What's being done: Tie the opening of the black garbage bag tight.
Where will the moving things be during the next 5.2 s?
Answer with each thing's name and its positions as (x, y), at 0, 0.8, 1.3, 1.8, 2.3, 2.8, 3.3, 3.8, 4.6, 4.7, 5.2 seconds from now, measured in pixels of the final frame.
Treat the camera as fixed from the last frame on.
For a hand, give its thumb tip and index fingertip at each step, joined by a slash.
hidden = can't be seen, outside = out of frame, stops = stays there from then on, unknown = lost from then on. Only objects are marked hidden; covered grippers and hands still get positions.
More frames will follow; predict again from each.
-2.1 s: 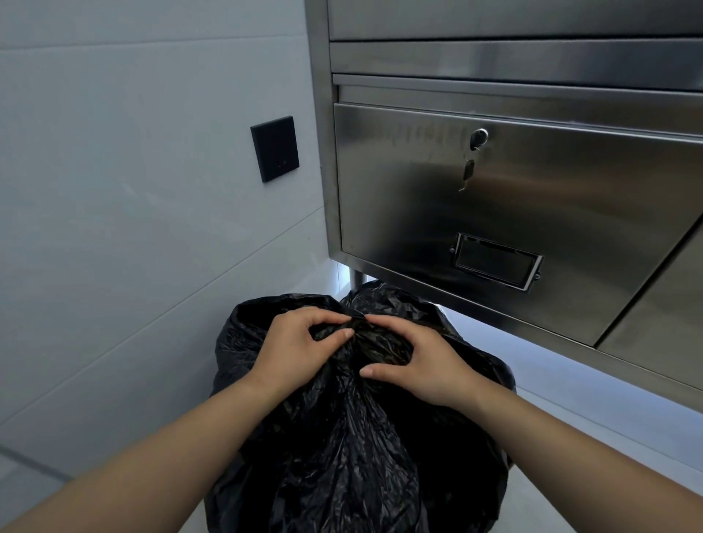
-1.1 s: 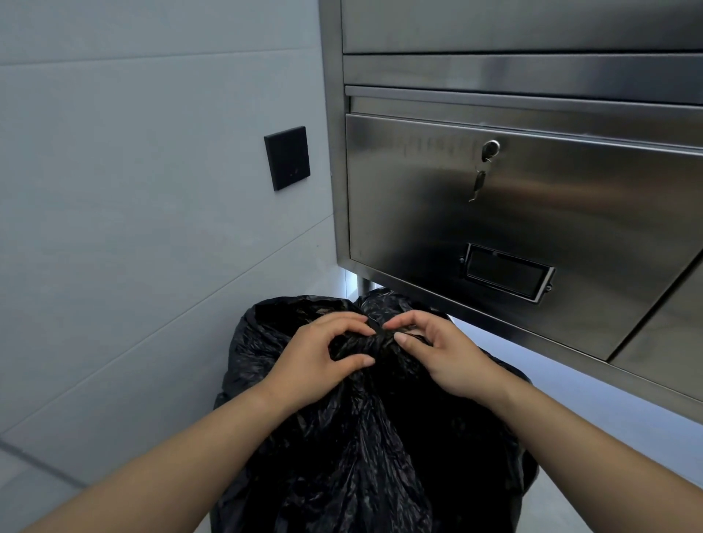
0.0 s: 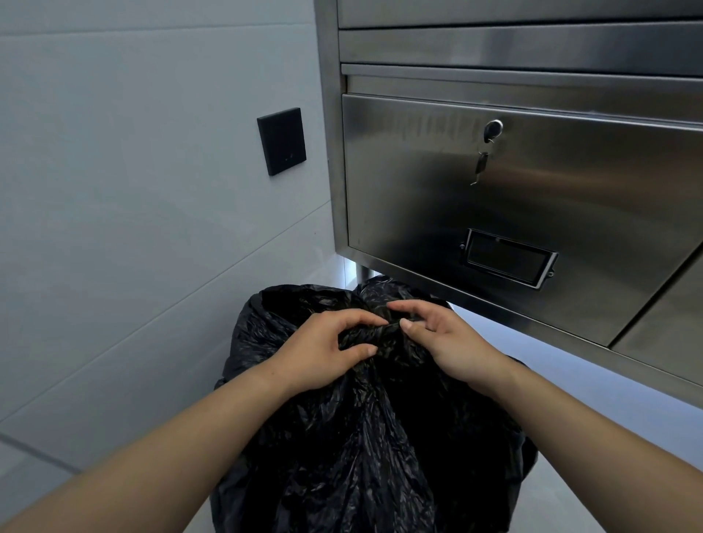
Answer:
black garbage bag: (371, 418) (366, 413) (362, 405) (361, 412) (364, 409) (359, 401) (365, 406) (378, 413) (372, 414) (373, 413) (374, 406)
left hand: (378, 347)/(389, 320) (372, 336)/(386, 321) (363, 318)/(375, 301) (372, 326)/(376, 312) (371, 330)/(374, 317) (342, 299)/(339, 297) (371, 279)/(373, 277) (402, 340)/(405, 321) (393, 338)/(391, 317) (395, 341)/(390, 322) (379, 317)/(371, 319)
right hand: (397, 322)/(382, 305) (387, 326)/(387, 320) (376, 339)/(373, 309) (380, 325)/(377, 316) (393, 312)/(392, 317) (431, 297)/(428, 302) (420, 288)/(418, 291) (441, 287)/(441, 293) (400, 333)/(397, 317) (403, 328)/(403, 318) (410, 319)/(414, 321)

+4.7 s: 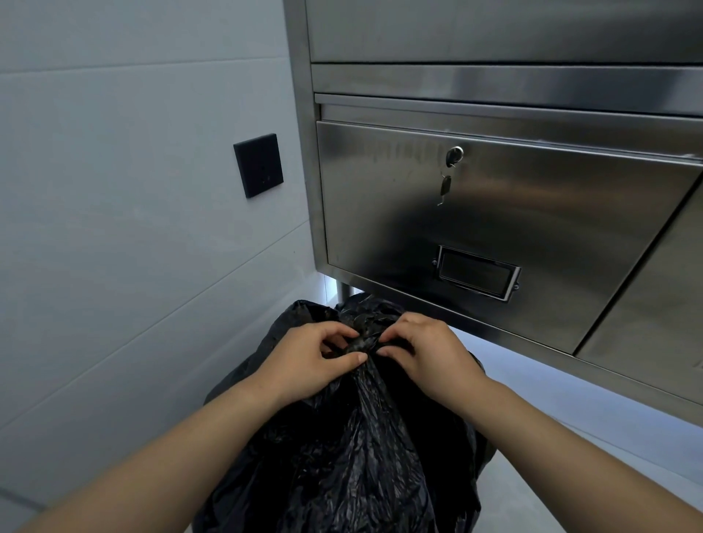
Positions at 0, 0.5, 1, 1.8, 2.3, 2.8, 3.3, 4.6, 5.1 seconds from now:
black garbage bag: (348, 429) (349, 421) (345, 405) (347, 442) (348, 449) (344, 426) (345, 433) (342, 435) (351, 424)
left hand: (368, 357)/(363, 338) (353, 333)/(345, 336) (302, 316)/(307, 316) (340, 349)/(337, 344) (342, 362)/(345, 353) (285, 327)/(291, 324) (307, 325)/(305, 321) (273, 340)/(275, 337) (322, 312)/(320, 299)
right hand: (376, 343)/(376, 333) (382, 335)/(385, 337) (430, 319)/(431, 320) (409, 358)/(419, 354) (433, 375)/(438, 368) (461, 367)/(461, 358) (434, 344)/(439, 340) (471, 385)/(475, 378) (416, 344)/(420, 322)

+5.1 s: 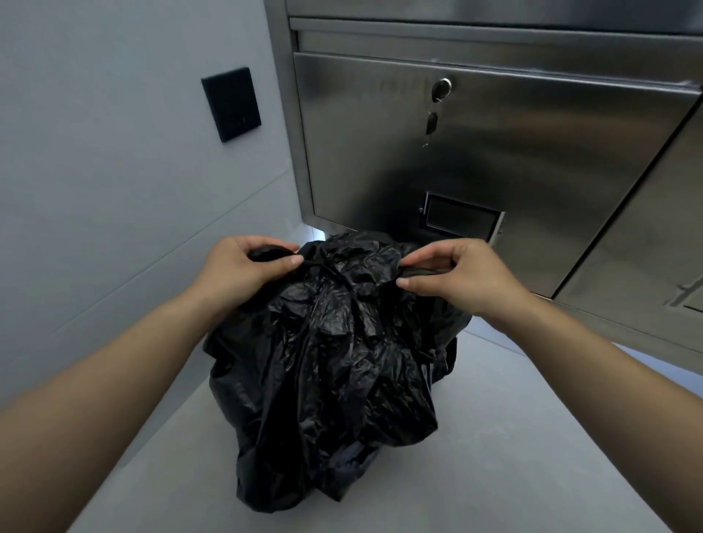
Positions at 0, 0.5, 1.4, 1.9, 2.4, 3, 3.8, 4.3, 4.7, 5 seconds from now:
black garbage bag: (332, 360) (335, 355) (336, 370) (336, 369) (314, 403) (312, 394) (304, 399) (303, 410) (299, 355) (229, 186)
left hand: (302, 257)/(300, 244) (337, 258)/(343, 250) (357, 279)/(344, 274) (344, 273)/(332, 279) (299, 345)/(285, 346) (307, 379)/(295, 374) (296, 354)/(295, 334) (293, 356)/(292, 341) (260, 287)/(267, 265) (78, 30)/(172, 112)
right hand: (395, 285)/(399, 264) (365, 257)/(370, 247) (356, 262)/(360, 277) (340, 300)/(335, 261) (297, 345)/(293, 337) (306, 377)/(304, 368) (285, 370)/(284, 322) (296, 360)/(296, 348) (285, 294)/(286, 273) (270, 135)/(268, 98)

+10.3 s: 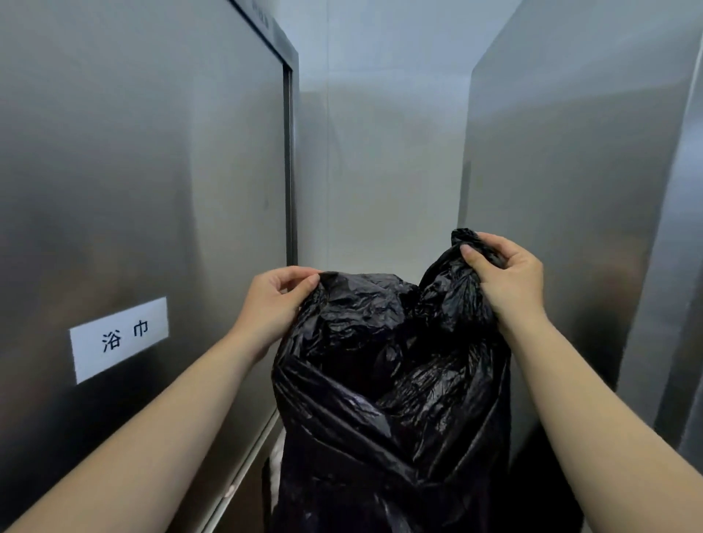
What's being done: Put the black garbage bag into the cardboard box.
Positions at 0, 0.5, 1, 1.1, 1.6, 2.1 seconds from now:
black garbage bag: (395, 396) (382, 326) (386, 397) (387, 411) (384, 457) (387, 454)
left hand: (316, 278)/(323, 279) (340, 230)/(341, 231) (371, 337)/(376, 337) (371, 359)/(376, 356) (377, 440)/(378, 434) (385, 409)/(383, 404)
right hand: (462, 246)/(470, 234) (436, 223)/(441, 215) (422, 325)/(426, 318) (418, 344)/(422, 336) (407, 437)/(410, 424) (411, 418)/(425, 400)

